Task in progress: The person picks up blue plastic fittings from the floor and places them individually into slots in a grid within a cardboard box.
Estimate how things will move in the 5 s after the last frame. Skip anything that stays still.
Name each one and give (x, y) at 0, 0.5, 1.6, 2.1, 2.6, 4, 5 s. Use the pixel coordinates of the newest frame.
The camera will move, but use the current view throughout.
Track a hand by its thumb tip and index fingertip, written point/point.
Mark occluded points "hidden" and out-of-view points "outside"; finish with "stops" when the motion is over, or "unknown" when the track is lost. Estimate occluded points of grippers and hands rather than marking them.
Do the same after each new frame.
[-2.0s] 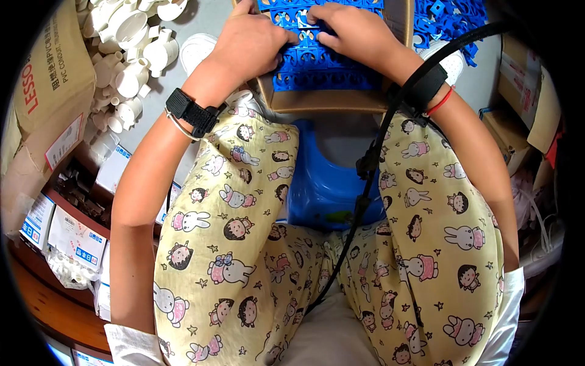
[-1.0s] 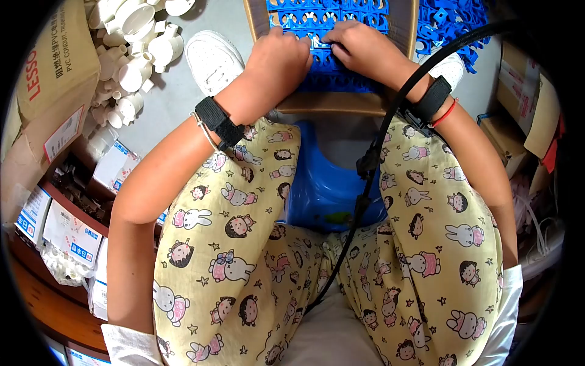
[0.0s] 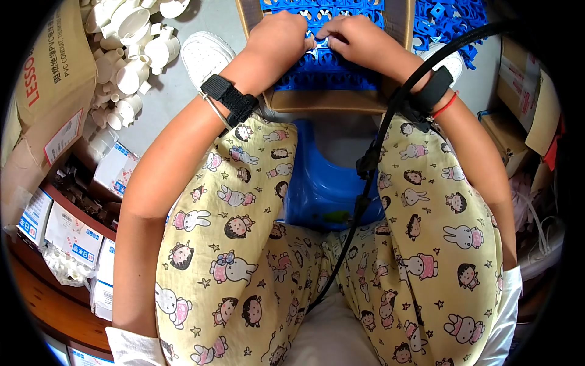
right hand: (331, 36)/(327, 28) (365, 24)/(366, 22) (346, 38)/(329, 23) (348, 41)/(338, 31) (344, 42)/(338, 33) outside (363, 12)/(350, 1)

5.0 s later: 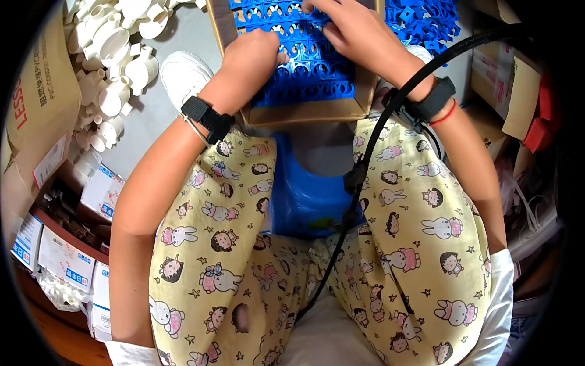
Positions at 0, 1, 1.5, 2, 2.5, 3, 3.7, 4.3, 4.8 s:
right hand: (333, 24)/(320, 13) (339, 37)/(322, 32) (338, 42)/(335, 35) (340, 48)/(340, 45) (341, 53)/(339, 51) (342, 54)/(343, 55) (340, 54)/(334, 51) (341, 2)/outside outside

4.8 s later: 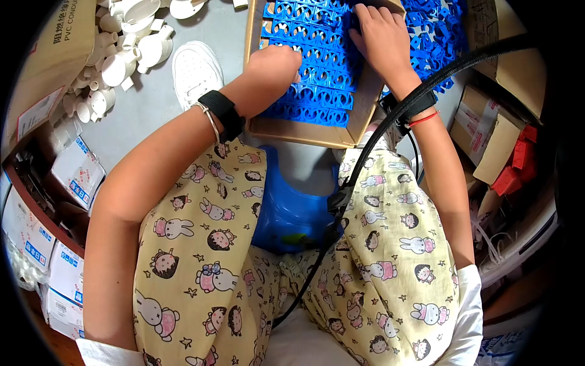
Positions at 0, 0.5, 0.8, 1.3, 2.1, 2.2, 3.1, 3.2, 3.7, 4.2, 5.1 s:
blue plastic clip fitting: hidden (330, 20) (330, 20) (330, 20) hidden hidden hidden hidden hidden (340, 23) (301, 40)
right hand: (358, 31)/(363, 13) (357, 56)/(354, 49) (334, 59)/(354, 63) (360, 78)/(361, 69) (358, 86)/(357, 87) (358, 86)/(357, 86) (356, 79)/(355, 74) (358, 76)/(355, 70) (358, 66)/(357, 59) (340, 26)/(352, 10) (296, 42)/(301, 33)

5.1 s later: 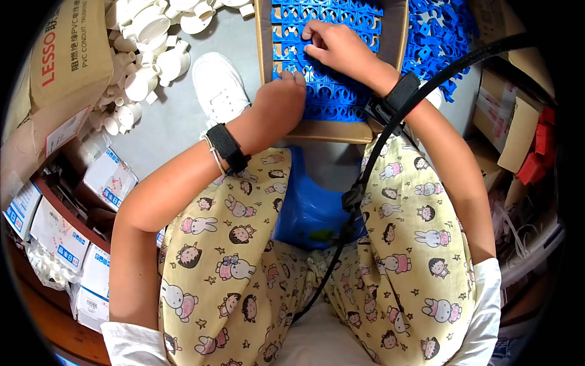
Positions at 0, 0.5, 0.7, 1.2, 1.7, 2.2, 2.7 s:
blue plastic clip fitting: (310, 41) (303, 49) (296, 52) (294, 57) (295, 61) stops
left hand: (294, 95)/(293, 80) (295, 96)/(294, 74) (293, 97)/(294, 74) (296, 104)/(295, 72) (294, 109)/(298, 75) (295, 108)/(300, 69) (292, 102)/(287, 83)
right hand: (306, 44)/(309, 35) (304, 45)/(310, 43) (295, 45)/(302, 44) (295, 50)/(301, 51) (297, 54)/(304, 56) (298, 58)/(305, 61) (298, 56)/(296, 56)

